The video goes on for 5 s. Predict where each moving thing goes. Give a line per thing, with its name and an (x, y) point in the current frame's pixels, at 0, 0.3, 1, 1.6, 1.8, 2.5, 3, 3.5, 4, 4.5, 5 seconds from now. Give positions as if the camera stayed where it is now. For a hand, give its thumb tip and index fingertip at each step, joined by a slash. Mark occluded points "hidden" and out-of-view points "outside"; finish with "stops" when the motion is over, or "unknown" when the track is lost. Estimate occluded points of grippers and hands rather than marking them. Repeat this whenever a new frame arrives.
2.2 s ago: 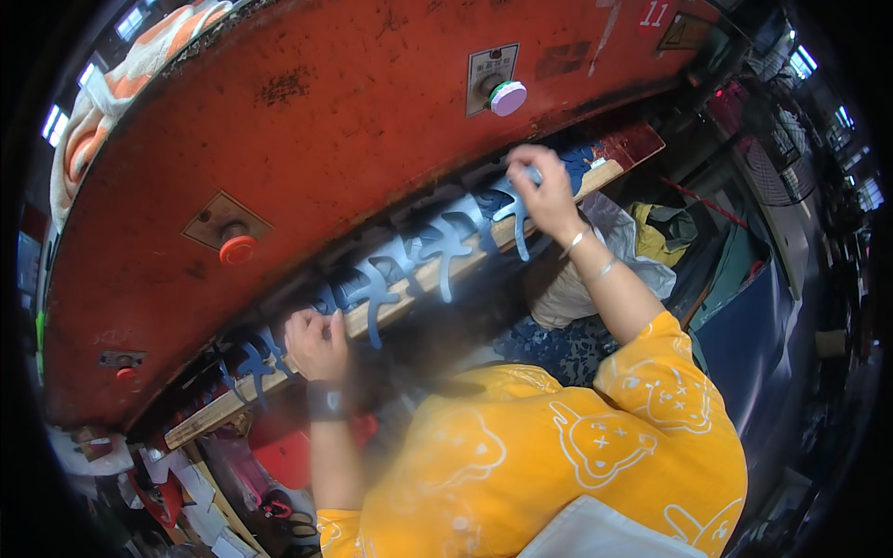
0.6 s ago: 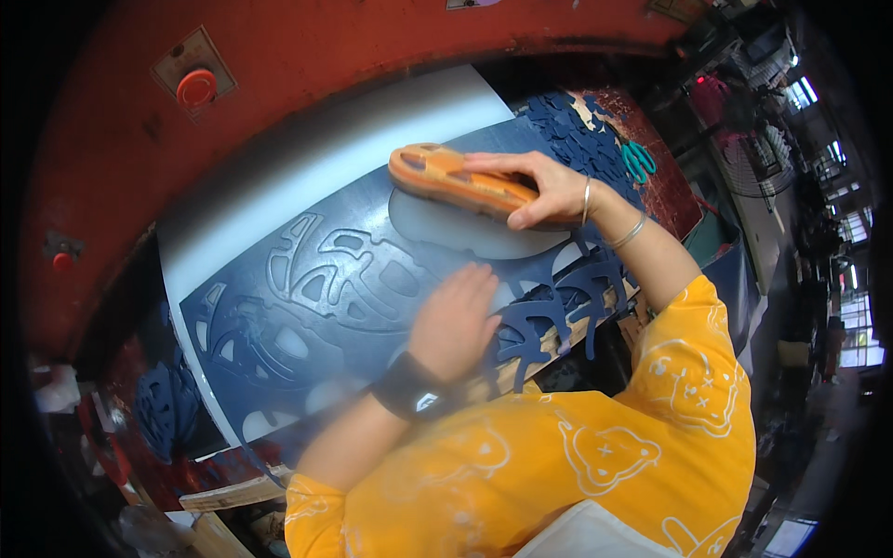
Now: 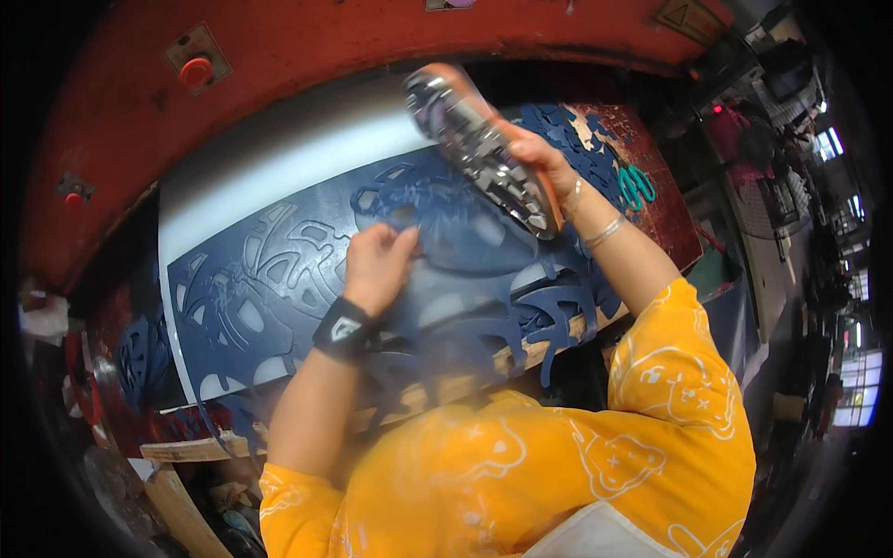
orange cutting die: (484, 151) (592, 170) (594, 186) stops
blue sheet with cut-out holes: (391, 286) (391, 286) (391, 286) (391, 286) (382, 287) (352, 302) (343, 309) (344, 298) (381, 317) (357, 359) (359, 324)
bunch of blue cut shoe uppers: (440, 223) (445, 228) (358, 182) (393, 175) (312, 158) (283, 253) (298, 256) (375, 308) (337, 330) (246, 284) (110, 239)
left hand: (418, 229)/(415, 245) (464, 285)/(454, 262) (337, 173)/(344, 158) (396, 179)/(408, 159) (247, 155)/(264, 130) (289, 265)/(289, 220) (309, 262)/(308, 226) (349, 316)/(358, 274) (340, 350)/(332, 292) (262, 299)/(243, 253) (68, 277)/(67, 255)
right hand: (517, 153)/(471, 132) (586, 191)/(589, 145) (454, 220)/(454, 199) (427, 204)/(447, 205) (477, 204)/(488, 213) (394, 304)/(381, 281) (365, 301)/(357, 273) (423, 360)/(400, 319) (441, 329)/(435, 305) (287, 328)/(314, 295) (416, 272)/(439, 280)

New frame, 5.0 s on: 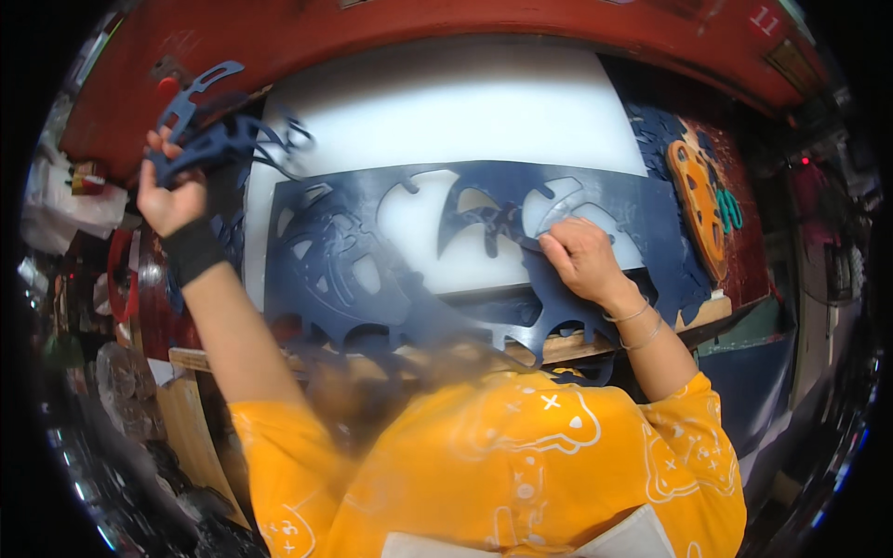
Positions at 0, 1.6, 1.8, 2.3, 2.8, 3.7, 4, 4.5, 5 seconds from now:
blue sheet with cut-out holes: (467, 272) (446, 272) (430, 277) (439, 263) (434, 266) (463, 264) (463, 259) (574, 278) (694, 488)
bunch of blue cut shoe uppers: (209, 133) (267, 192) (241, 142) (143, 156) (133, 206) (203, 243) (203, 243) hidden hidden
left hand: (150, 157)/(155, 135) (228, 192)/(223, 166) (211, 148)/(205, 141) (100, 147)/(100, 138) (111, 188)/(114, 165) (280, 308)/(252, 285) (268, 233)/(267, 222) (377, 64)/(385, 101) (853, 358)/(855, 367)
right hand: (539, 233)/(556, 247) (316, 242)/(340, 236) (372, 255)/(392, 252) (457, 283)/(467, 273) (492, 240)/(497, 237) (663, 248)/(674, 219) (654, 273)/(685, 252) (669, 484)/(646, 498) unknown

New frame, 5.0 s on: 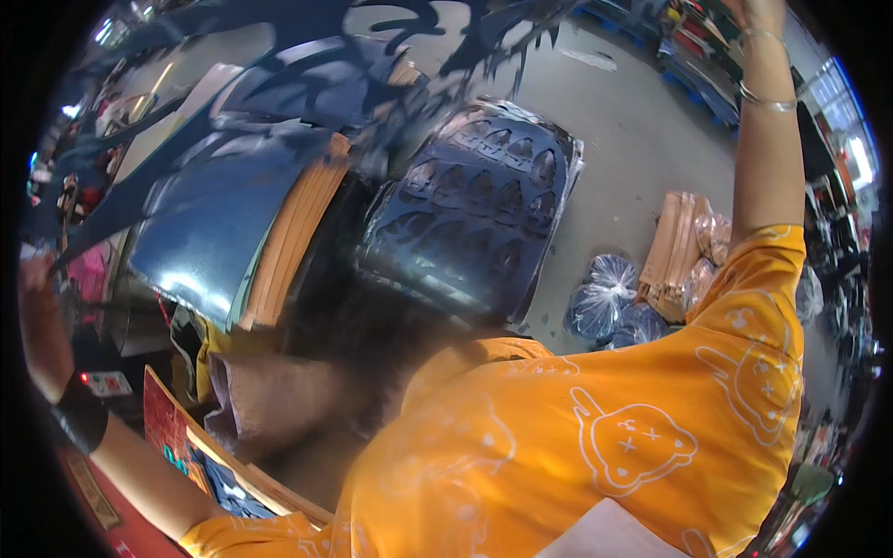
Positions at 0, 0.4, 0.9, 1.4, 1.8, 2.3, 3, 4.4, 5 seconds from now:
blue sheet with cut-out holes: (335, 91) (487, 159) (351, 104) stops
uncut glossy blue sheet: (307, 86) (307, 86) (307, 86) (294, 42) (292, 23) (299, 42) (305, 56) (286, 72) (290, 70)

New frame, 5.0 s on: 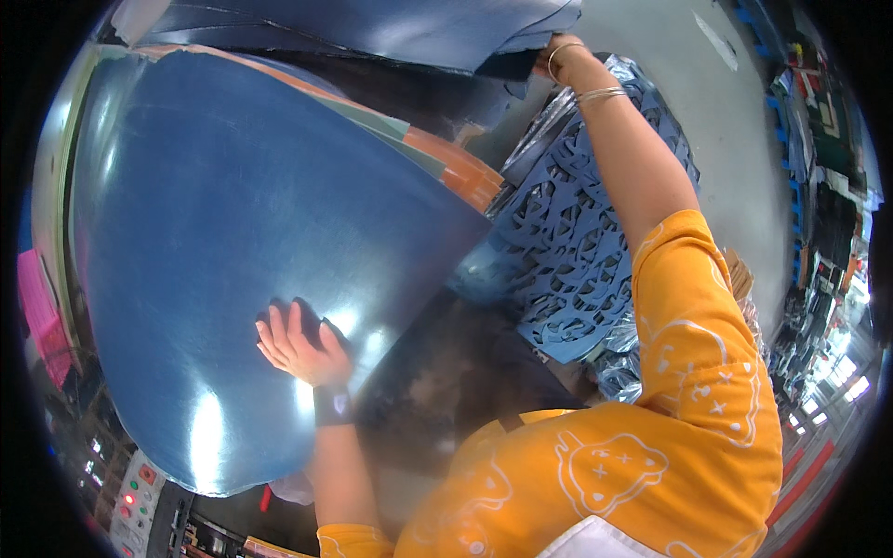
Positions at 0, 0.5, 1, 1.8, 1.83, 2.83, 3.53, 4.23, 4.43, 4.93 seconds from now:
uncut glossy blue sheet: (370, 28) (392, 35) (373, 16) (375, 9) (376, 8) (400, 30) (387, 21) stops
right hand: (538, 37)/(526, 42) (541, 49)/(527, 51) (562, 12)/(540, 11) (521, 17)/(508, 19) (525, 14)/(512, 14) (529, 67)/(520, 72) (538, 39)/(531, 35) (539, 53)/(532, 44) (520, 59)/(513, 58) (518, 49)/(507, 47)

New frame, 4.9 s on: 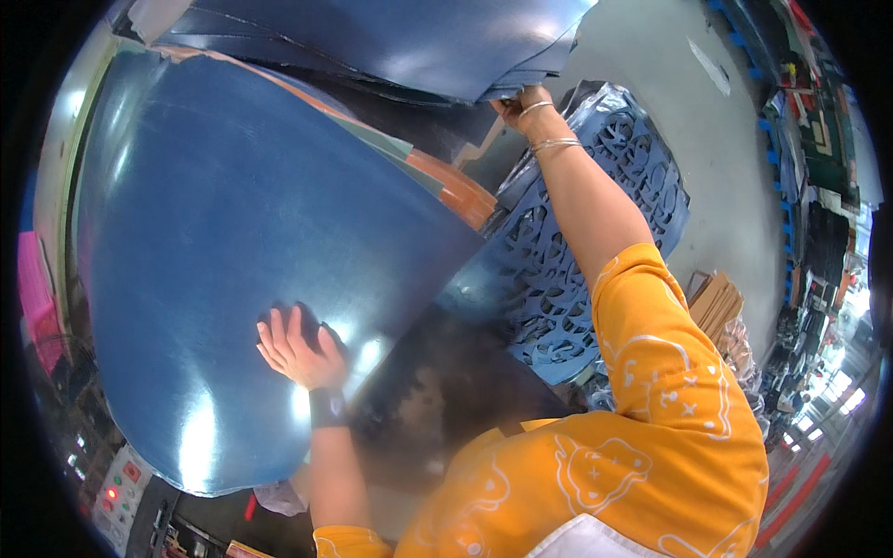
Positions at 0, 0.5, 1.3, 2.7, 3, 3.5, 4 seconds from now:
uncut glossy blue sheet: (391, 42) (382, 51) (331, 42) (384, 19) (381, 3) (380, 26) (382, 17)
right hand: (515, 76)/(505, 74) (521, 108)/(502, 99) (496, 40)/(487, 42) (501, 78)/(493, 88) (496, 46)/(485, 47) (472, 139)/(475, 132) (534, 122)/(533, 124)

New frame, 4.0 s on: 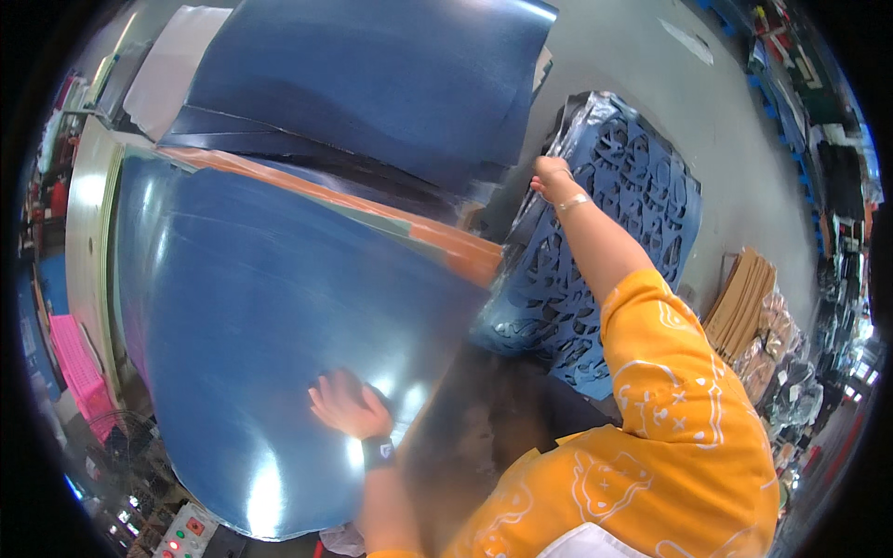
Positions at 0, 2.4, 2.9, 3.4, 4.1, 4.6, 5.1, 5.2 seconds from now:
uncut glossy blue sheet: (363, 91) outside outside outside outside outside outside outside
left hand: (362, 385)/(336, 372) outside outside outside outside outside outside outside
right hand: (526, 159)/(527, 160) outside outside outside outside outside outside outside

